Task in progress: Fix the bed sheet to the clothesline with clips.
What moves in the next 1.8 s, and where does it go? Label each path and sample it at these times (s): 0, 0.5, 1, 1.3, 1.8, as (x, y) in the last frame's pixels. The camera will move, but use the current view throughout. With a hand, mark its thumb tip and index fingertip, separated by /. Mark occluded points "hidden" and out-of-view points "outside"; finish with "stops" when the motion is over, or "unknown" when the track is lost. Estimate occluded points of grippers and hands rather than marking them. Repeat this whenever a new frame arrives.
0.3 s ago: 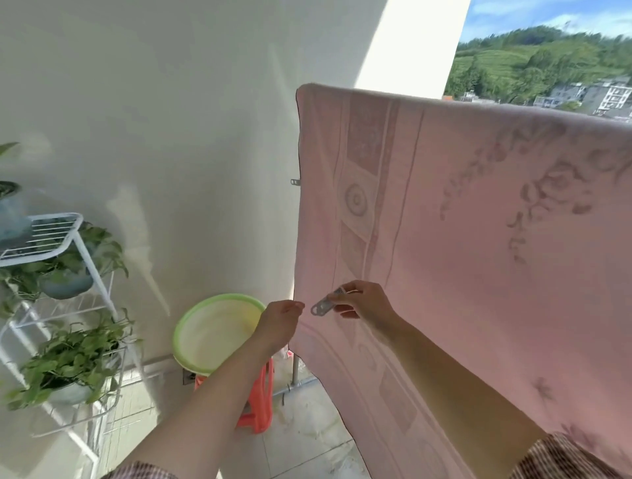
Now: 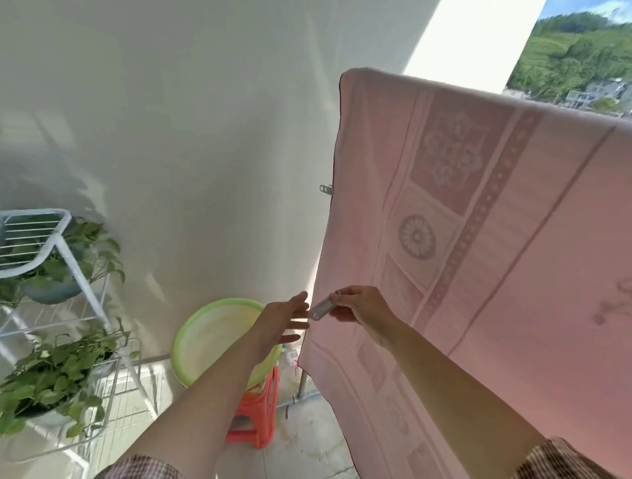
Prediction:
gray clothes clip: (322, 308) (293, 261) (300, 258) (305, 265) (306, 268)
left hand: (308, 295)/(313, 309) (290, 267)/(288, 273) (302, 259)/(303, 269) (305, 269)/(300, 271) (301, 276)/(297, 268)
right hand: (331, 298)/(329, 299) (305, 260)/(304, 259) (305, 249)/(304, 250) (318, 253)/(324, 253) (325, 248)/(315, 244)

